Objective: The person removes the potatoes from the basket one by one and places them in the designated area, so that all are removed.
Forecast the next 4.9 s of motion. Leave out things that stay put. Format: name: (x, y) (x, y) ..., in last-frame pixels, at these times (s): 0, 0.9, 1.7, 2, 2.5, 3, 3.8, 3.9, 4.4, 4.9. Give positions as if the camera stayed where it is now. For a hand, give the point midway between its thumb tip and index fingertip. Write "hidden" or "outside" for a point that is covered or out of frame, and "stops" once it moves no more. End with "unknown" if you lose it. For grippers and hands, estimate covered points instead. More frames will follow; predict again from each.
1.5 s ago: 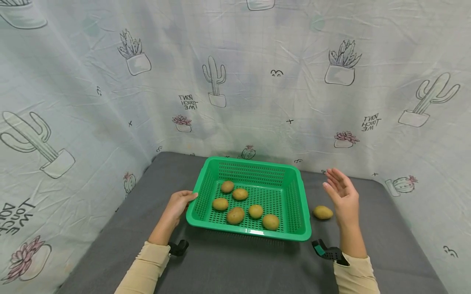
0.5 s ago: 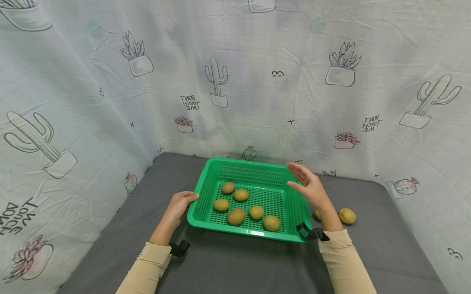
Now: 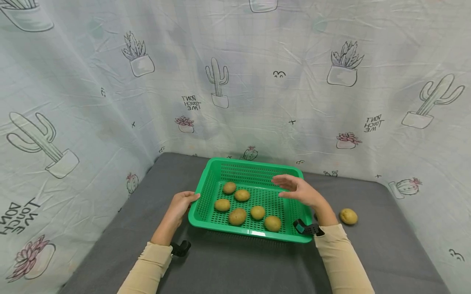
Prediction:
yellow potato: (273, 224) (273, 224) (273, 224) (273, 224) (273, 223) (272, 223) (270, 221) (270, 220) (267, 215) (267, 198)
right hand: (274, 187) (270, 210) (269, 220) (269, 221) (269, 224) (268, 226) (266, 223) (266, 222) (263, 216) (262, 199)

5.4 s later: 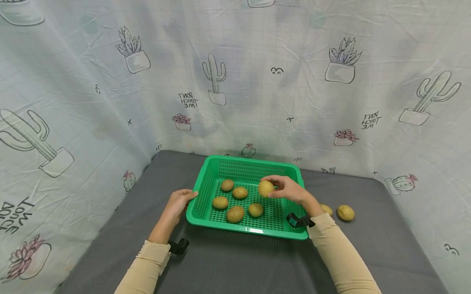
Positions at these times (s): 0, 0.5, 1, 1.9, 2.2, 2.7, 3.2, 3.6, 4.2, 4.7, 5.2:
yellow potato: (266, 189) (270, 183) (276, 178) (295, 171) (306, 175) (320, 183) (334, 192) (342, 199) (351, 206) (355, 211) (356, 214)
right hand: (262, 189) (267, 182) (274, 178) (294, 171) (305, 175) (320, 183) (334, 192) (342, 199) (351, 206) (354, 210) (356, 213)

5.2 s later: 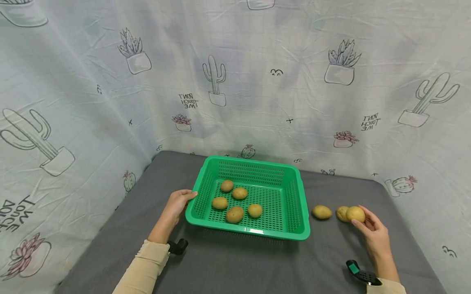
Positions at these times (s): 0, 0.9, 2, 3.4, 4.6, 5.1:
yellow potato: (355, 215) (363, 219) stops
right hand: (356, 214) (362, 218) (364, 219) (368, 220) (380, 222) (371, 217)

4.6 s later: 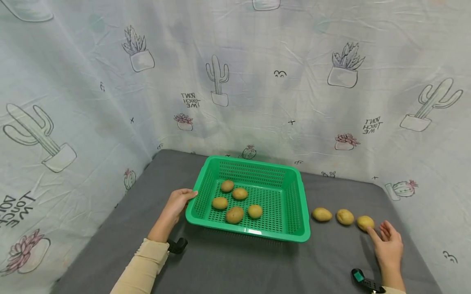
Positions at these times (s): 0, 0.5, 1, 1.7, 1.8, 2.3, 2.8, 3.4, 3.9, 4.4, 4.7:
right hand: (379, 225) (371, 220) (360, 214) (343, 207) (339, 205) (323, 201) (313, 189) (296, 176) (281, 170) (267, 165) (261, 164)

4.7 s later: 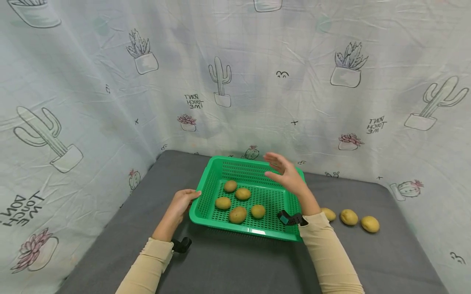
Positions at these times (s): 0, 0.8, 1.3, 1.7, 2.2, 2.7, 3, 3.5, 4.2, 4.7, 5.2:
small yellow potato: (258, 212) (258, 212) (258, 212) (258, 212) (258, 212) (257, 212) (257, 211) (257, 207) (256, 201) (258, 194) (259, 186)
right hand: (264, 164) (255, 193) (255, 201) (253, 206) (253, 210) (254, 211) (254, 211) (252, 208) (252, 202) (254, 194) (255, 186)

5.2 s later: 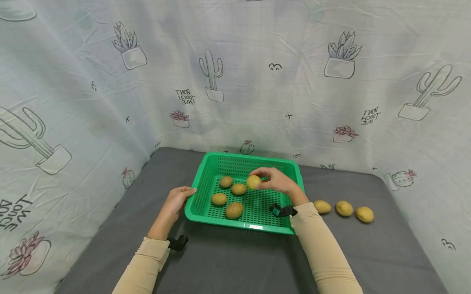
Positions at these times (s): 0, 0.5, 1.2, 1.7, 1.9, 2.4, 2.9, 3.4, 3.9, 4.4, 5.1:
small yellow potato: (254, 182) (260, 172) (266, 166) (277, 168) (284, 170) (311, 176) (328, 186) (348, 191) (361, 197) (373, 204) (385, 217)
right hand: (250, 182) (257, 172) (265, 166) (276, 168) (283, 170) (312, 176) (330, 185) (348, 191) (362, 196) (374, 203) (390, 216)

